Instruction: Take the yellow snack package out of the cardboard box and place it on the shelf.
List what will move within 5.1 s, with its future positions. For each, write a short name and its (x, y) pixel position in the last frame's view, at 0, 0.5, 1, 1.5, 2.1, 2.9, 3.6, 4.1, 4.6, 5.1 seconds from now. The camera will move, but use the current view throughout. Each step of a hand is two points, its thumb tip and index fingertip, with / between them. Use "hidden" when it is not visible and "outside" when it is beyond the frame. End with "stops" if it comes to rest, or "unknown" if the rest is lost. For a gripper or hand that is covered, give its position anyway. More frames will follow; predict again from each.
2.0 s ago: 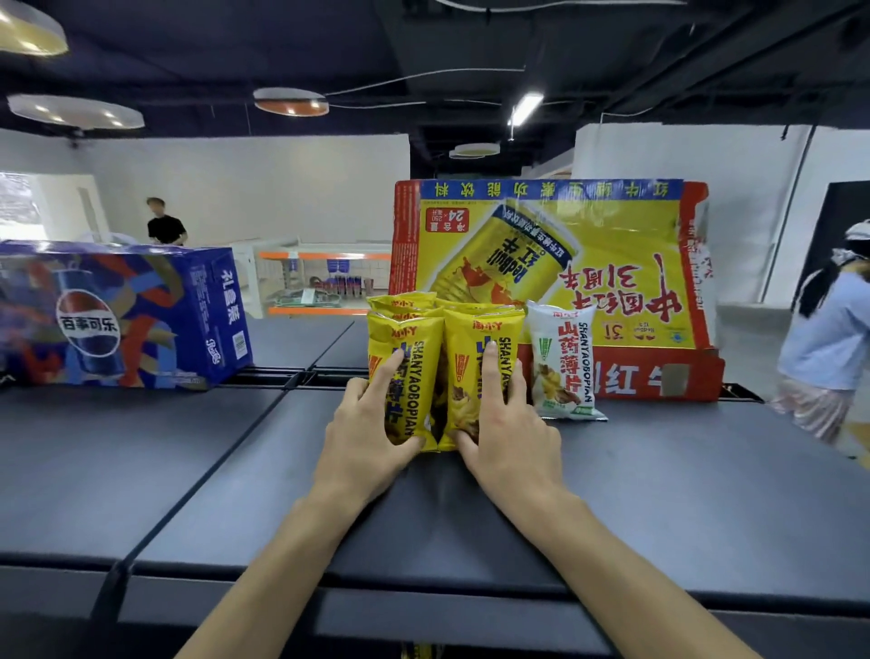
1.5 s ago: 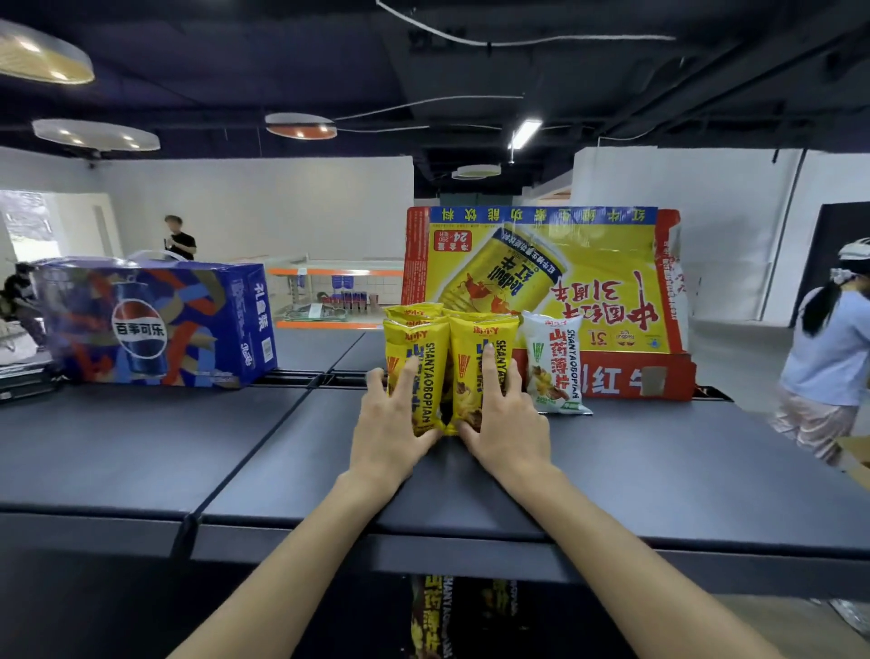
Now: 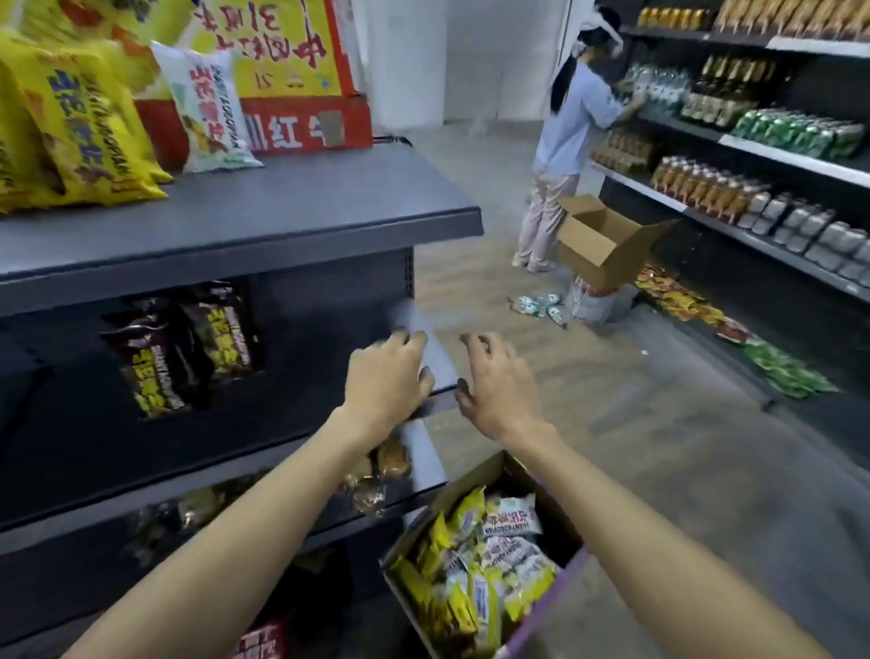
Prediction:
yellow snack package: hidden (465, 600) (465, 600) (470, 606) (472, 565) (487, 534) (491, 548) (486, 541) (487, 573) (481, 528)
yellow snack package: (530, 590) (530, 590) (523, 591) (516, 592) (521, 575) (535, 550) (536, 527) (531, 521) (526, 541) (523, 503)
left hand: (425, 370)/(415, 353) (466, 486)/(457, 480) (459, 575)/(448, 563) (460, 605)/(472, 583) (473, 539)/(470, 533) (493, 522)/(479, 505) (499, 561)/(494, 524) (498, 549)/(483, 514) (507, 584)/(480, 545) (503, 546)/(477, 500)
right hand: (459, 386)/(465, 343) (515, 496)/(521, 471) (519, 579)/(517, 563) (529, 576)/(521, 575) (535, 543)/(530, 541) (528, 539)/(564, 552) (524, 537)/(551, 515) (523, 540)/(537, 508) (521, 568)/(530, 524) (510, 532)/(526, 485)

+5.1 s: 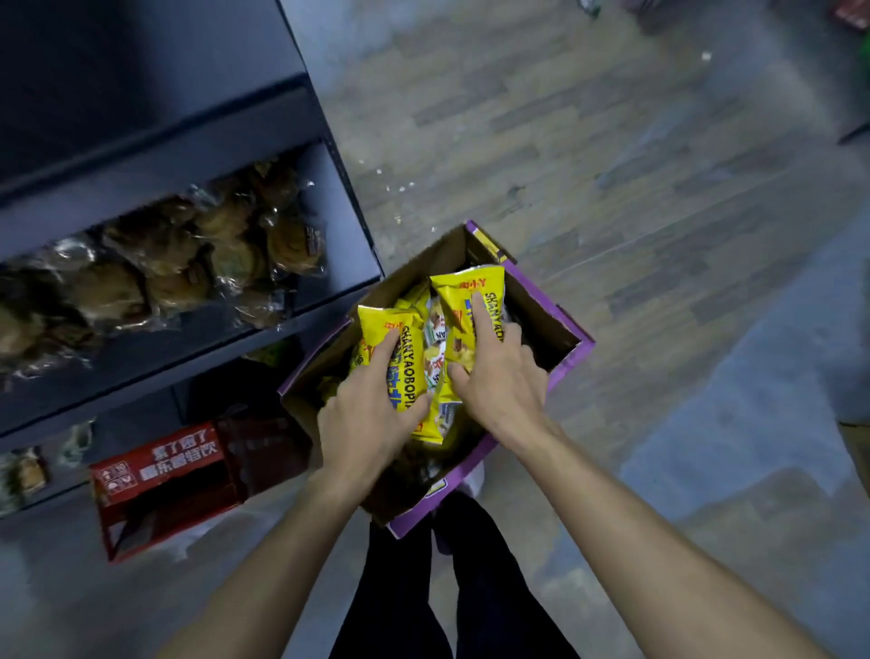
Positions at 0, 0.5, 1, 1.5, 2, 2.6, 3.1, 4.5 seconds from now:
yellow snack package: (396, 367) (39, 405) hidden hidden hidden hidden hidden hidden
yellow snack package: (473, 319) (250, 334) hidden hidden hidden hidden hidden hidden
left hand: (432, 389)/(392, 321) (186, 442)/(19, 294) unknown
right hand: (449, 362)/(481, 290) (219, 433)/(256, 246) unknown

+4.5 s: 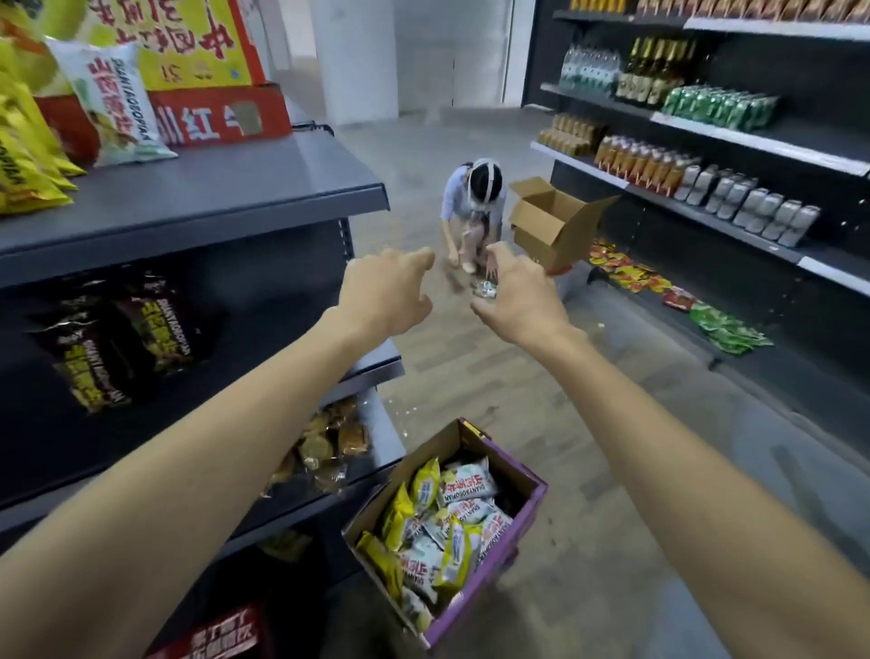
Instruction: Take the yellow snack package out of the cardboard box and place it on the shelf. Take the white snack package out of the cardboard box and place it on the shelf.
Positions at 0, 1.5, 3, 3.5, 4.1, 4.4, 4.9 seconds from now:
white snack package: (466, 482) (468, 470) (441, 490) (448, 482) (426, 524) (430, 539) (425, 541)
white snack package: (466, 511) (466, 511) (465, 505) (471, 482) (466, 494) (458, 494) (478, 492)
left hand: (420, 292)/(421, 262) (453, 505)/(457, 485) (437, 508)/(435, 472) (449, 498)/(439, 463) (433, 535)/(417, 497) (438, 544)/(419, 509) (433, 543)/(412, 510)
right hand: (475, 301)/(490, 249) (476, 515)/(492, 498) (479, 511)/(483, 504) (483, 477)/(481, 473) (485, 486)/(481, 483) (464, 490)/(468, 467) (461, 510)/(489, 486)

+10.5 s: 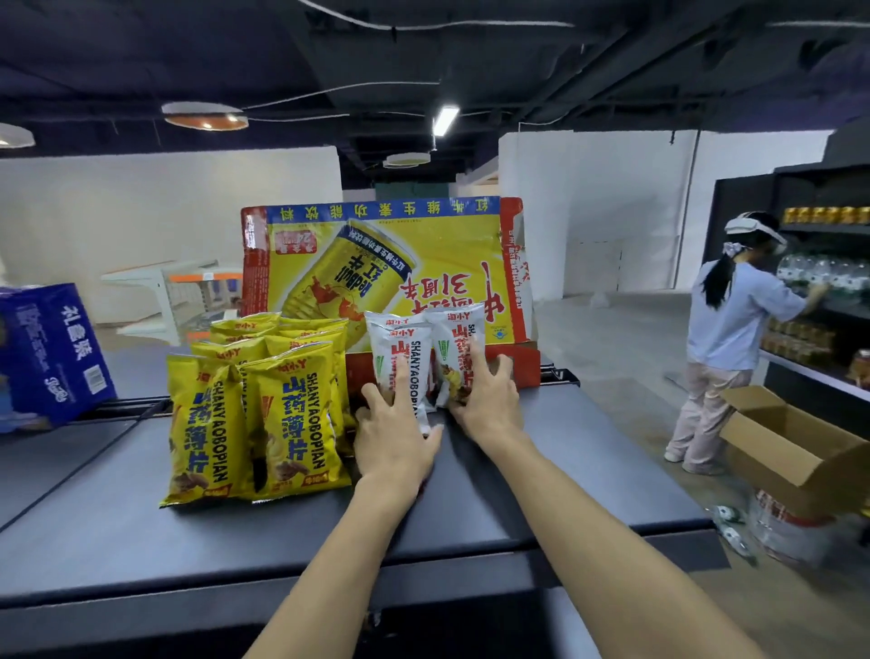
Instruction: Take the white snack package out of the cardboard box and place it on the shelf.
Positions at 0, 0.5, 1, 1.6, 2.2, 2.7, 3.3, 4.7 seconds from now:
left hand: (436, 424)/(398, 355) (454, 445)/(447, 398) (614, 493)/(599, 449) outside outside outside outside outside
right hand: (448, 398)/(472, 338) (472, 451)/(500, 413) (638, 510)/(665, 452) outside outside outside outside outside

